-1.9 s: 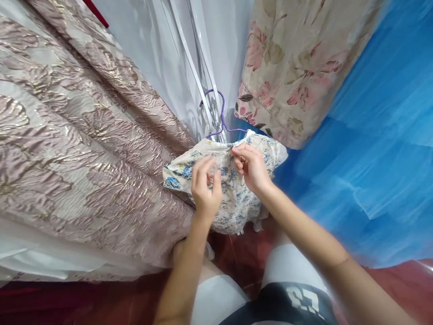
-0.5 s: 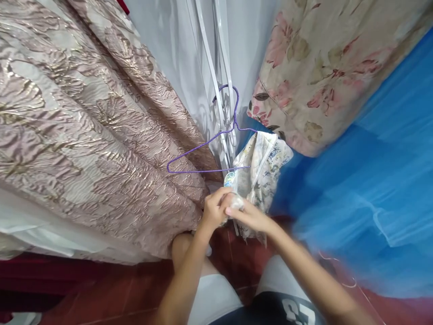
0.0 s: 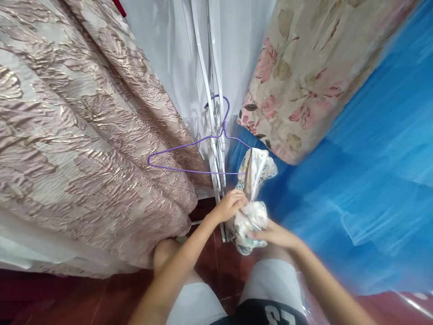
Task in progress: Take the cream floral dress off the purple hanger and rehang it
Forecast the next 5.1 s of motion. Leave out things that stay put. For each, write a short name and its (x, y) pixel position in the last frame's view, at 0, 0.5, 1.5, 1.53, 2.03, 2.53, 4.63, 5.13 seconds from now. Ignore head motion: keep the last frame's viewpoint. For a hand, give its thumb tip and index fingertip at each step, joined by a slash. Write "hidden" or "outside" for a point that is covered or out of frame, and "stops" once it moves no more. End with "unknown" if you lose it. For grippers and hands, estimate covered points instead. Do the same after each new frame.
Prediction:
cream dress with blue flowers: (254, 203) (262, 218) (210, 196) (210, 196) (213, 204) (210, 208) (195, 254) (197, 199)
left hand: (248, 199)/(249, 209) (242, 215)/(237, 214) (163, 160)/(169, 158) (164, 159)/(170, 156) (180, 157)/(175, 167) (189, 156)/(184, 171) unknown
right hand: (247, 233)/(241, 221) (277, 209)/(290, 214) (246, 176)/(249, 180) (247, 177)/(250, 181) (245, 194)/(246, 198) (242, 197)/(244, 201) (222, 216)/(219, 201) (271, 173)/(267, 159)

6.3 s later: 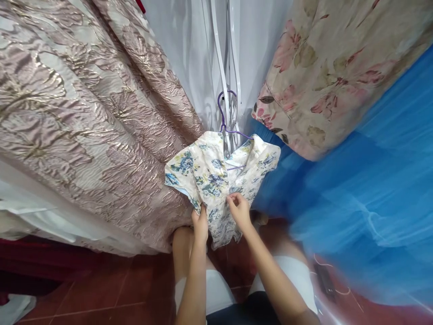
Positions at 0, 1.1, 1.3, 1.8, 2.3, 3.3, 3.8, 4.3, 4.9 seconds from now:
cream dress with blue flowers: (222, 182) (228, 174) (227, 172) (229, 172) (228, 170) (228, 174) (228, 180) (225, 179) (228, 187)
left hand: (204, 201)/(203, 199) (229, 216)/(228, 213) (225, 216)/(225, 213) (222, 216)/(222, 213) (226, 211)/(226, 207) (234, 219)/(236, 224) (234, 218)/(234, 216) (249, 221)/(248, 224) (223, 155)/(224, 144)
right hand: (228, 197)/(229, 200) (230, 195)/(232, 194) (226, 188)/(228, 189) (231, 183)/(235, 186) (233, 185)/(234, 187) (233, 214)/(236, 221) (233, 215)/(237, 227) (230, 160)/(233, 169) (229, 150)/(231, 158)

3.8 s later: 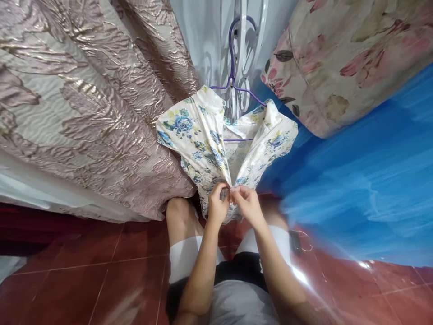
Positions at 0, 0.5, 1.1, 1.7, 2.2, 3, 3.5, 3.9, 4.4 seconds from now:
cream dress with blue flowers: (227, 152) (225, 149) (230, 157) (226, 144) (239, 161) (265, 203) (248, 173) (235, 157) (233, 147)
left hand: (230, 191)/(230, 189) (245, 195)/(244, 197) (231, 113)/(232, 101) (167, 63)/(166, 76) (187, 144)/(190, 150) (231, 207)/(228, 215) (216, 178)/(218, 179) (172, 151)/(172, 149) (176, 87)/(175, 79)
right hand: (230, 188)/(233, 199) (235, 125)/(237, 137) (236, 111)/(238, 122) (230, 158)/(234, 165) (228, 179)/(232, 183) (289, 163)/(290, 170) (255, 104)/(269, 112) (259, 112)/(267, 118) (269, 112)/(273, 115)

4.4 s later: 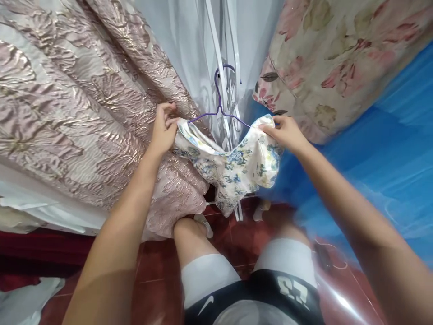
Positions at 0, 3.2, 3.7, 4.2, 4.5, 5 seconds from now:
cream dress with blue flowers: (233, 164) (223, 190) (220, 186) (218, 183) (228, 172) (231, 166)
purple wire hanger: (220, 113) hidden hidden (237, 124) stops
right hand: (261, 129)/(266, 131) (186, 159)/(182, 144) (258, 169)/(259, 147) (264, 151)/(264, 143) (237, 175)/(234, 163) (237, 174)/(238, 176)

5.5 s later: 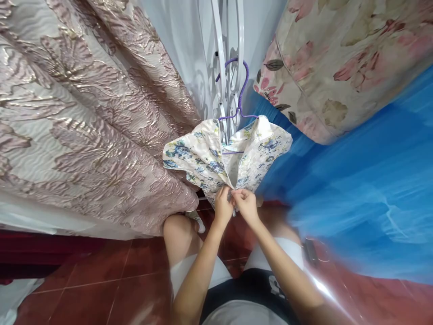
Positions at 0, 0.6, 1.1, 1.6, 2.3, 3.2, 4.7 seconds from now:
cream dress with blue flowers: (227, 162) (226, 168) (228, 170) (230, 172) (231, 182) (260, 208) (217, 184)
left hand: (232, 195)/(234, 192) (238, 202)/(239, 205) (232, 189)/(232, 186) (224, 122)/(224, 129) (172, 170)/(177, 177) (212, 210)/(211, 212) (185, 125)/(183, 115)
right hand: (232, 190)/(233, 197) (232, 139)/(231, 154) (236, 134)/(236, 146) (232, 148)/(234, 158) (234, 195)/(237, 201) (281, 173)/(282, 178) (246, 169)/(245, 174)

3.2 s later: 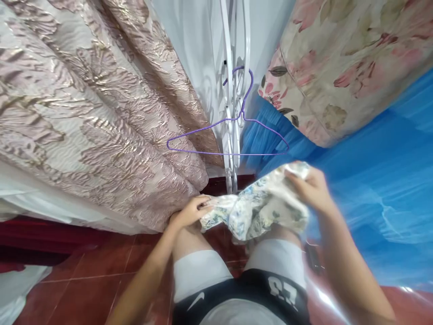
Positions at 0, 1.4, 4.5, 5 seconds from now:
cream dress with blue flowers: (260, 206) (220, 181) (214, 178) (213, 175)
purple wire hanger: (240, 119) (240, 119) hidden (225, 107)
left hand: (214, 207)/(213, 209) (193, 125)/(191, 116) unknown
right hand: (281, 173)/(282, 177) (248, 168)/(247, 173) (244, 208)/(239, 207) (229, 189)/(229, 191)

